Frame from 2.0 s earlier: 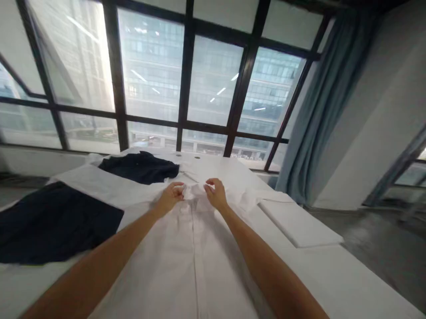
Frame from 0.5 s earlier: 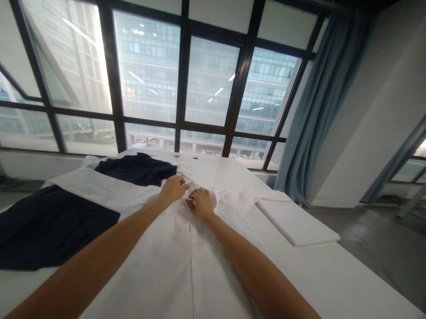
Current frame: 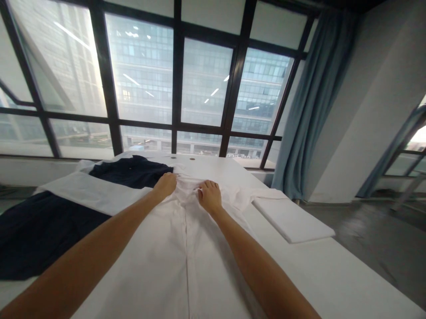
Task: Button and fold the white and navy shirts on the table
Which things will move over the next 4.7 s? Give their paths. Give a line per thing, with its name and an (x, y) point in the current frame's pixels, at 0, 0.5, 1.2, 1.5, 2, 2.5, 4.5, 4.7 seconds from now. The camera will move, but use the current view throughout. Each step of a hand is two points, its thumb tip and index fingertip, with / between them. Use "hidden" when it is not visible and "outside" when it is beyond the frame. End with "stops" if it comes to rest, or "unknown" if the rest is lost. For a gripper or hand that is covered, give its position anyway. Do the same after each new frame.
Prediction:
white button-up shirt: (186, 248) (185, 247) (187, 245) (187, 246) (187, 246) (187, 246) (188, 224) (187, 221)
right hand: (199, 191)/(198, 190) (212, 186)/(210, 187) (209, 196)/(210, 194) (211, 198)/(213, 195) (214, 190)/(215, 184) (212, 201)/(210, 187) (207, 170)/(211, 167) (206, 168)/(207, 168)

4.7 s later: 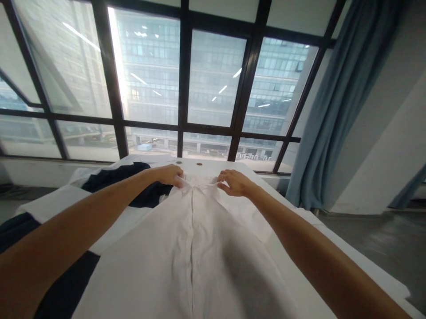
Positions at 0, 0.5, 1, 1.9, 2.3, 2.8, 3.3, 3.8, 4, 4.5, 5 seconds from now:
white button-up shirt: (193, 261) (194, 262) (193, 264) (193, 267) (193, 281) (193, 283) (191, 273) (190, 267) stops
left hand: (181, 188)/(178, 183) (180, 178)/(175, 176) (203, 185)/(199, 184) (192, 194)/(193, 185) (138, 212)/(142, 207) (118, 213)/(119, 208) (140, 195)/(141, 196) (179, 195)/(176, 196) (179, 190)/(180, 187) (178, 193)/(183, 186) (178, 193)/(180, 191)
right hand: (218, 186)/(218, 185) (211, 180)/(214, 177) (210, 183)/(219, 186) (217, 188)/(210, 177) (242, 217)/(239, 212) unknown

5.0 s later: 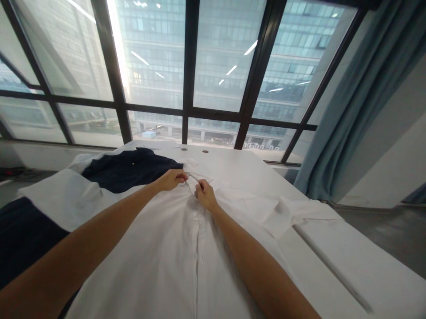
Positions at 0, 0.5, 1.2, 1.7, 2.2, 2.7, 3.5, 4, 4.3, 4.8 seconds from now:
white button-up shirt: (198, 255) (198, 259) (197, 261) (196, 260) (198, 263) (202, 267) (202, 265) (201, 261) (202, 261) (201, 266)
left hand: (185, 180)/(187, 179) (184, 185)/(184, 185) (184, 180)/(187, 180) (180, 178)/(182, 175) (166, 203)/(168, 193) (175, 203)/(178, 196) (195, 217)/(187, 226) (194, 217)/(189, 227) (198, 213)/(195, 224) (198, 214)/(197, 225)
right hand: (197, 185)/(194, 185) (195, 184)/(195, 188) (190, 192)/(197, 190) (209, 183)/(209, 180) (226, 205)/(231, 197) (220, 204)/(224, 199) unknown

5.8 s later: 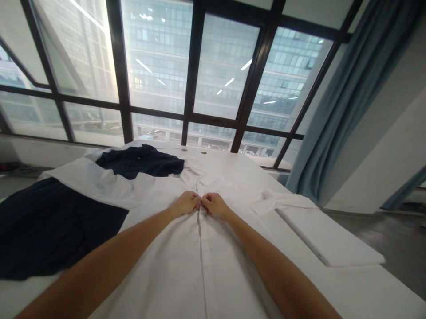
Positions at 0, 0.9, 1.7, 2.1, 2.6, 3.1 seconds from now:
white button-up shirt: (201, 239) (203, 248) stops
right hand: (202, 201)/(202, 205) (203, 205)/(204, 203) (204, 218)/(204, 224) (205, 217)/(204, 222) (202, 219)/(203, 223) (204, 217)/(206, 226)

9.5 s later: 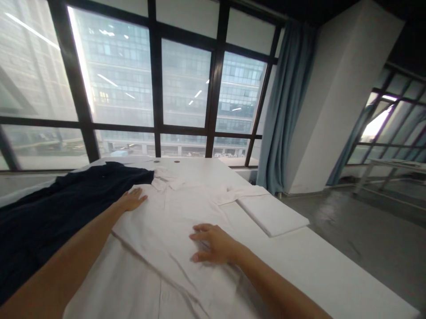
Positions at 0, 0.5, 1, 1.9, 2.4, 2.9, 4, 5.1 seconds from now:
white button-up shirt: (166, 246) (171, 255) (169, 242) (150, 273) (152, 270) (160, 268) (165, 240) (165, 233)
left hand: (146, 196)/(142, 189) (151, 211)/(151, 202) (150, 211)/(152, 203) (123, 254)/(130, 234) (102, 282)/(112, 249) (132, 314)/(155, 273) (139, 188)/(137, 191) (154, 203)/(154, 196)
right hand: (193, 263)/(190, 238) (248, 186)/(250, 191) unknown

